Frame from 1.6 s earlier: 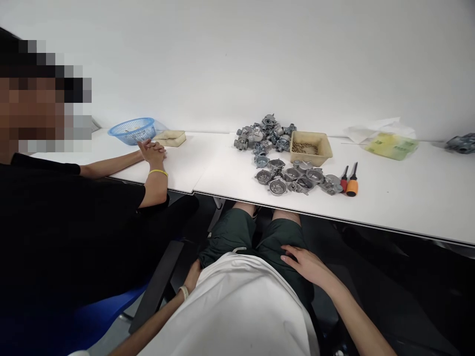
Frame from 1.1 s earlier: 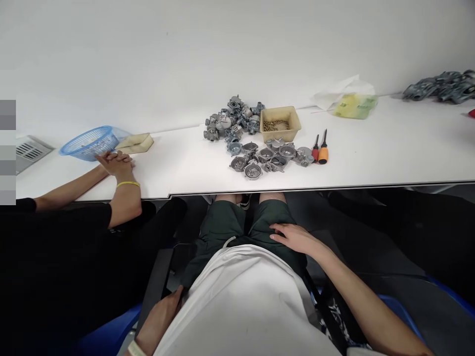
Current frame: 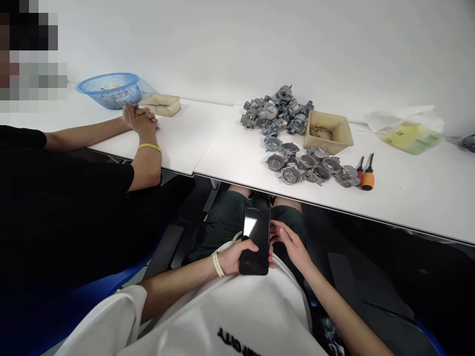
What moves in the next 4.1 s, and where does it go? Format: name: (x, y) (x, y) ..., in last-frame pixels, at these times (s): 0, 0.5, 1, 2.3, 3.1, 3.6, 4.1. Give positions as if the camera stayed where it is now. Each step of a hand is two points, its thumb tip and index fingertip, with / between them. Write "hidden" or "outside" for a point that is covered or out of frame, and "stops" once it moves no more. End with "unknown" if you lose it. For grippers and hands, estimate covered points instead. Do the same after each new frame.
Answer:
left hand: (257, 247)/(270, 244) (238, 219)/(264, 234) (236, 217)/(265, 232) (239, 220)/(265, 234) (242, 223)/(263, 241) (243, 226)/(263, 243) (241, 228)/(260, 242)
right hand: (278, 228)/(267, 222) (258, 241)/(259, 223) (255, 245)/(259, 222) (260, 237)/(259, 228) (264, 234)/(259, 231) (267, 233)/(259, 233) (266, 233)/(263, 243)

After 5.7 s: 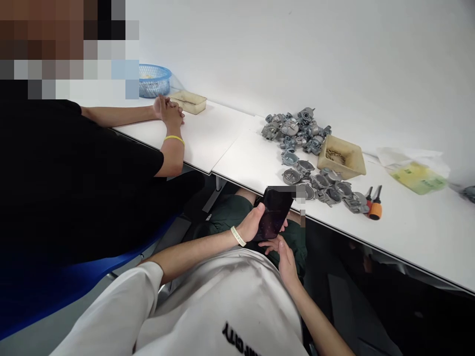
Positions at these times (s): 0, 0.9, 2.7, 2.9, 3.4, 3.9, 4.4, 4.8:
black smartphone: (273, 215) (273, 213) (303, 186) (300, 189) (303, 194) (304, 196) (305, 197) (305, 200)
left hand: (258, 201)/(283, 214) (256, 199)/(287, 217) (286, 188)/(291, 192) (285, 186)/(289, 190) (283, 188)/(287, 194) (285, 189)/(294, 195) stops
right hand: (281, 239)/(267, 233) (277, 240)/(265, 233) (311, 213)/(297, 203) (310, 218)/(299, 204) (313, 231)/(303, 209) (312, 240)/(307, 213) stops

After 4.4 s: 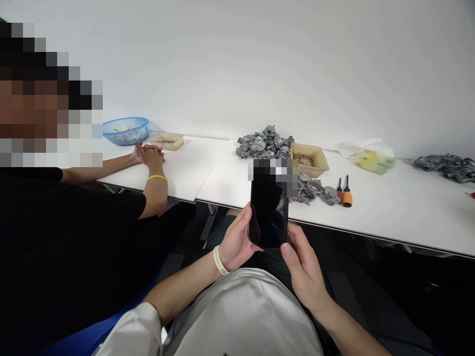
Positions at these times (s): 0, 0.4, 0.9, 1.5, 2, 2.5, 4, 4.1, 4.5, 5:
black smartphone: (269, 206) (268, 208) (269, 207) (269, 209) (271, 208) (273, 209) (255, 213) (255, 212) (257, 216) (258, 220)
left hand: (253, 205)/(266, 205) (252, 205)/(264, 208) (251, 204)/(262, 204) (246, 207)/(258, 205) (244, 212)/(258, 200) (249, 219)/(258, 199) (233, 199)/(269, 200) (230, 196)/(272, 200) (236, 198)/(278, 210) (241, 205)/(263, 207)
right hand: (282, 243)/(272, 222) (282, 243)/(273, 222) (283, 239)/(272, 223) (284, 237)/(272, 221) (284, 228)/(271, 213) (285, 227)/(272, 210) (272, 232)/(263, 218) (269, 230)/(258, 216) (273, 226)/(265, 212) (271, 221)/(262, 208)

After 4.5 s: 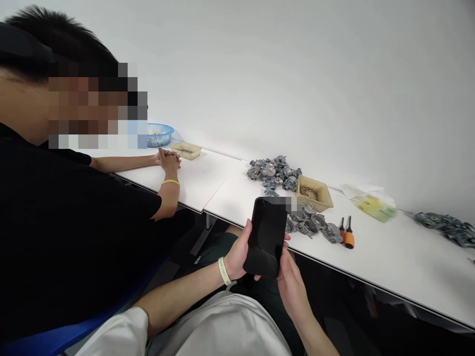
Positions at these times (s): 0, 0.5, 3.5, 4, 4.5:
black smartphone: (266, 237) (267, 242) (267, 250) stops
left hand: (250, 216)/(287, 236) (254, 224)/(273, 230) unknown
right hand: (282, 250)/(273, 236) (280, 246)/(271, 231) (261, 261)/(273, 229) (276, 265)/(272, 231) (272, 265)/(272, 230)

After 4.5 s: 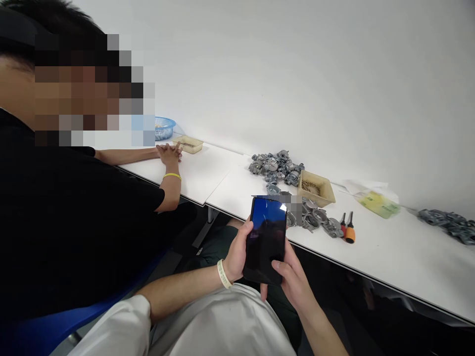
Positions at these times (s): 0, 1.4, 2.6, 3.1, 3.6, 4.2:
black smartphone: (266, 240) (260, 247) (256, 248) (268, 245) stops
left hand: (250, 219)/(269, 220) (259, 220)/(257, 188) (245, 202)/(251, 189) (258, 226)/(260, 203) (254, 218)/(262, 202) (251, 213)/(260, 199)

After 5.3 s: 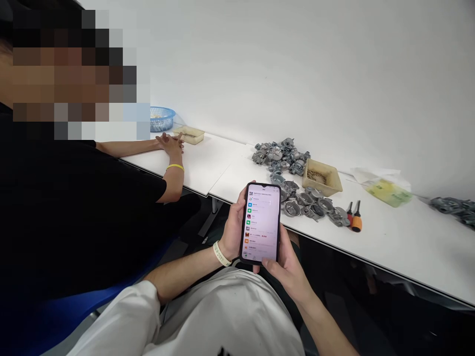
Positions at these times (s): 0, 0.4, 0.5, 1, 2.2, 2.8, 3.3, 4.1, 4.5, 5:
black smartphone: (260, 224) (260, 224) (260, 224) (260, 222) (257, 228) (257, 230) stops
left hand: (244, 197)/(254, 181) (244, 196)/(254, 181) (243, 197)/(254, 182) (250, 201)/(254, 185) (252, 193)/(257, 186) (256, 198)/(256, 189) (247, 193)/(256, 190) (244, 192)/(256, 191) (246, 194)/(256, 191) (254, 199)/(257, 193)
right hand: (263, 253)/(269, 217) (265, 254)/(269, 217) (265, 254)/(269, 217) (265, 250)/(269, 215) (263, 244)/(262, 217) (261, 245)/(259, 220) (260, 246)/(258, 222) (260, 248)/(256, 225) (260, 249)/(256, 226) (260, 250)/(258, 222)

